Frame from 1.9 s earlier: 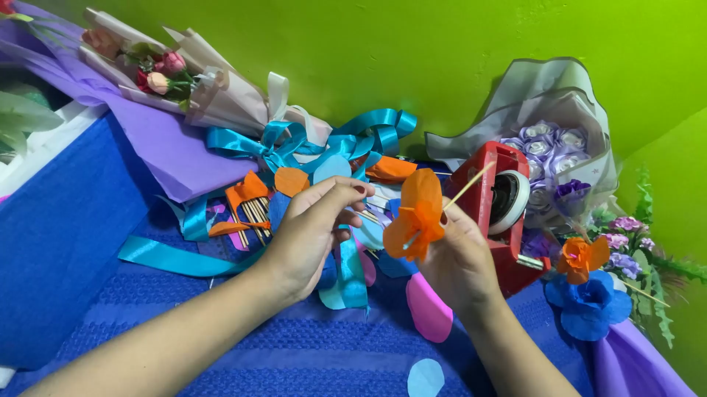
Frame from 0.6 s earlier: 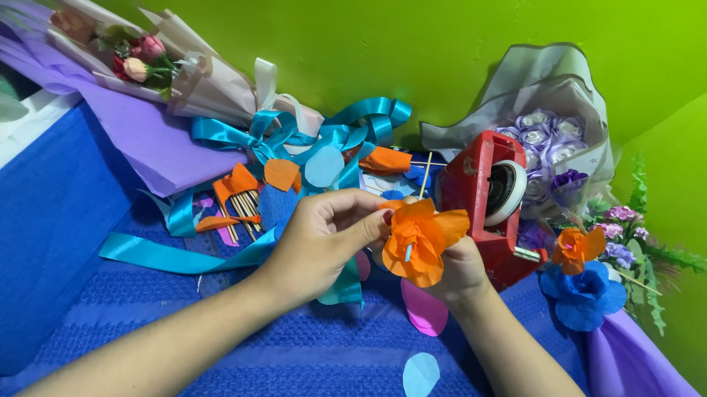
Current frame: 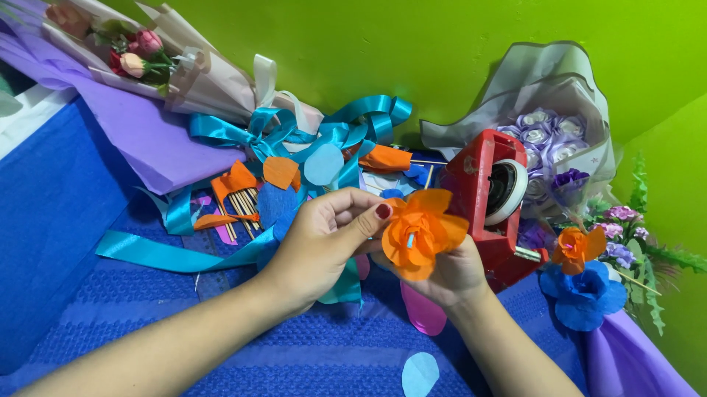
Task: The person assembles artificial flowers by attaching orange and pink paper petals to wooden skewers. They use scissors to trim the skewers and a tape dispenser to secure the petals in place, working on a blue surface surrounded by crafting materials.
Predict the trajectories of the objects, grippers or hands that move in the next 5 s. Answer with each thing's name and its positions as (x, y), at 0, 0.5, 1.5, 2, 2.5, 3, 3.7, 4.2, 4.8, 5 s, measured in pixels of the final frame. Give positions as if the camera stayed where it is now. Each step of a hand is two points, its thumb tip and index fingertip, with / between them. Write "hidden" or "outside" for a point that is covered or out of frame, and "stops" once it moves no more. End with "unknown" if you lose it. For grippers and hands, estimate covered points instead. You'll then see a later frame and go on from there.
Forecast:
orange paper flower on a skewer: (420, 233) (421, 217) (389, 201) (411, 206) (421, 201) (386, 195) (384, 212) (394, 214) stops
left hand: (393, 205)/(398, 205) (389, 197)/(409, 196) (349, 167)/(360, 159) (382, 216)/(402, 210) (360, 177)/(371, 168) (369, 188)/(373, 156) (362, 201)/(365, 187) (374, 222)/(377, 213) (380, 225)/(381, 227) (376, 218)/(368, 202)
right hand: (420, 231)/(411, 220) (413, 229)/(396, 200) (414, 230)/(398, 238) (399, 217)/(398, 211) (397, 223)/(398, 216) (401, 206)/(393, 192) (397, 216)/(384, 199) (404, 213)/(397, 203) (402, 218)/(393, 198) (410, 213)/(398, 197)

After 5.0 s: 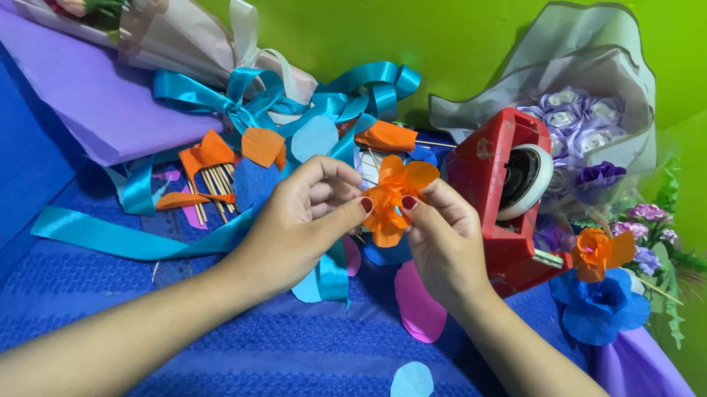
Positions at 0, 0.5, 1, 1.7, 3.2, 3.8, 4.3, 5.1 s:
orange paper flower on a skewer: (393, 200) (392, 204) (381, 211) (387, 226) (426, 219) (415, 208) (388, 204) (384, 185)
left hand: (368, 207)/(360, 187) (378, 213)/(378, 181) (371, 198)/(375, 188) (366, 202)/(370, 217) (382, 241)/(391, 229) (406, 242)/(405, 229) (376, 237)/(393, 226) (357, 195)/(359, 190)
right hand: (409, 203)/(397, 182) (407, 208)/(394, 182) (395, 209)/(390, 201) (456, 184)/(400, 199) (395, 202)/(396, 183) (401, 195)/(399, 189) (397, 197)/(392, 184) (412, 191)/(401, 173)

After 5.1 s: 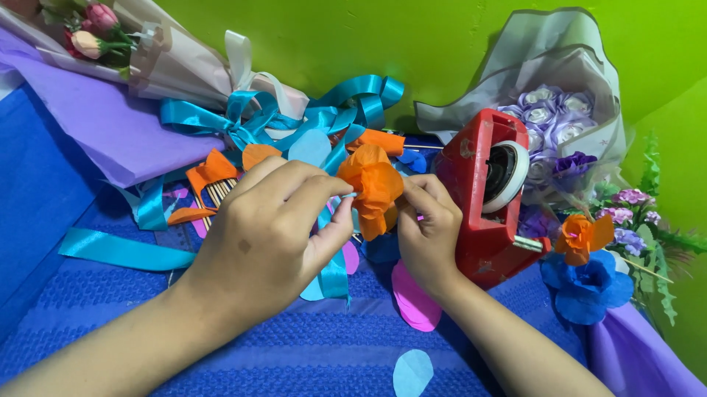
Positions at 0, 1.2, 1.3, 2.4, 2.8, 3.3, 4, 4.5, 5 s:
orange paper flower on a skewer: (370, 187) (306, 28) (313, 37) (355, 86) (366, 125) (368, 134) (364, 137) (361, 137) (354, 135)
black-handled scissors: hidden hidden hidden (397, 173) (419, 177) (397, 183) (391, 189) (386, 191) (381, 194)
left hand: (344, 198)/(344, 192) (293, 150)/(316, 169) (287, 151)/(313, 170) (262, 140)/(285, 150) (273, 138)/(273, 146) (275, 140)/(277, 148) (266, 135)/(272, 144) (260, 132)/(268, 141) (248, 123)/(256, 137)
right hand: (399, 192)/(387, 176) (403, 199)/(387, 172) (405, 212)/(386, 196) (376, 195)/(386, 186) (399, 201)/(408, 186) (381, 215)/(386, 206) (373, 214)/(382, 215) (363, 217)/(378, 222) (350, 219)/(374, 227)

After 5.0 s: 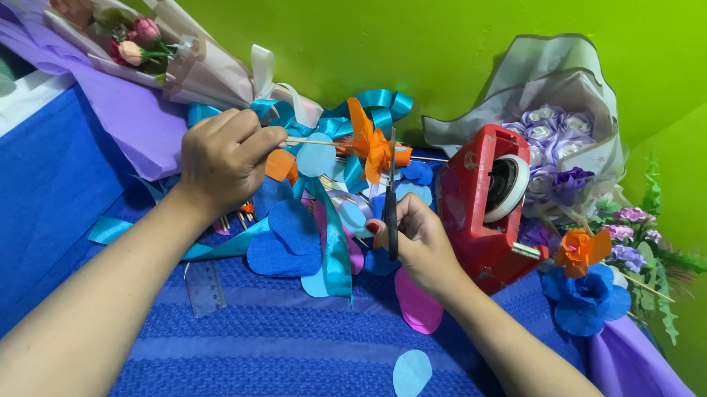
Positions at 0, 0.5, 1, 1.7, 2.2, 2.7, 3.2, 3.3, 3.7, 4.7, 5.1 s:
orange paper flower on a skewer: (368, 143) (381, 154) (376, 151) (378, 152) (376, 152) (380, 162) (383, 163) (383, 160) (385, 162) (380, 168) (376, 164)
black-handled scissors: (391, 198) (403, 194) (394, 201) (396, 205) (398, 201) (400, 202) (401, 204) (402, 203) (405, 202) (402, 208) (396, 209)
left hand: (273, 128)/(279, 141) (269, 139)/(296, 147) (257, 133)/(296, 136) (261, 132)/(297, 136) (262, 131)/(289, 140) (276, 143)/(292, 154) (284, 147)/(298, 156) (283, 145)/(301, 156) (283, 150)/(308, 156) (306, 169)/(295, 170) (331, 168)/(335, 161)
right hand: (362, 220)/(383, 229) (384, 211)/(391, 218) (365, 224)/(385, 227) (363, 227)/(387, 231) (365, 223)/(390, 224) (363, 218)/(389, 226) (373, 221)/(394, 225) (374, 224)/(394, 229) stops

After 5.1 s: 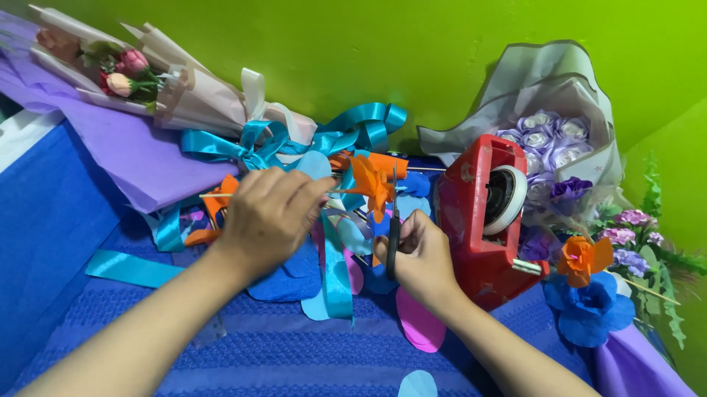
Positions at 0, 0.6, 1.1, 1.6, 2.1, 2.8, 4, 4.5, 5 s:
orange paper flower on a skewer: (370, 187) (355, 209) (353, 210) (357, 197) (348, 190) (342, 196) (421, 259) (413, 268) (410, 256)
black-handled scissors: (394, 226) (380, 242) (378, 250) (388, 230) (405, 230) (371, 227) stops
left hand: (325, 195)/(329, 186) (304, 208)/(304, 223) (322, 198)/(299, 225) (334, 207)/(323, 223) (324, 192)/(322, 203) (334, 208)/(337, 198) (386, 284)/(403, 264) (384, 270)/(401, 264) (370, 271)/(401, 255)
right hand: (377, 242)/(396, 242) (356, 268)/(389, 266) (353, 276)/(372, 269) (367, 247)/(396, 250) (362, 254)/(375, 231) (376, 238)/(372, 216) (388, 240)/(393, 214) (385, 244)/(375, 214) (396, 240)/(382, 210)

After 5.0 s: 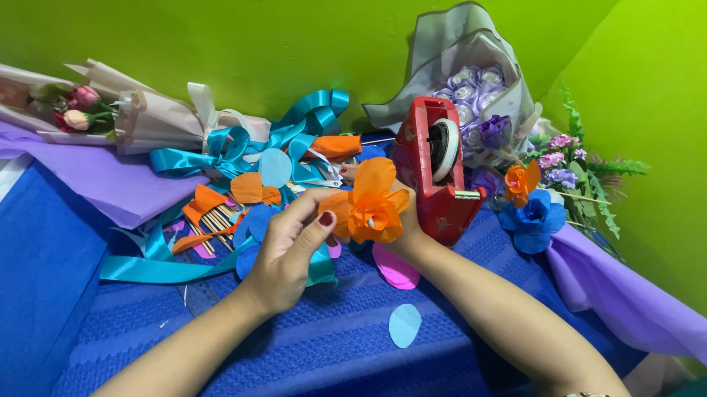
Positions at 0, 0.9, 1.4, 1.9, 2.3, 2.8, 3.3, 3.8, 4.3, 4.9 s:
orange paper flower on a skewer: (368, 205) (596, 152) (554, 186) stops
light blue paper petal: (404, 325) (404, 325) (404, 324) (398, 284) hidden hidden hidden hidden hidden hidden
wooden skewer: hidden hidden hidden hidden hidden hidden hidden (321, 185) (352, 171) (372, 175)
left hand: (330, 214)/(355, 200) (385, 274)/(393, 269) (398, 351)/(420, 303) (392, 285)/(391, 283) (316, 207)/(320, 196) (310, 195)/(308, 203) (303, 204)/(305, 207) (304, 204)/(313, 188) (300, 186)/(302, 180) (326, 206)/(327, 206)
right hand: (355, 197)/(337, 173) (619, 188)/(608, 194) (646, 196)/(635, 175) (389, 226)/(386, 217) (355, 183)/(346, 180) (333, 215)/(331, 202) (345, 204)/(327, 202) (341, 188)/(337, 187) (387, 164)/(377, 169) (348, 186)/(337, 185)

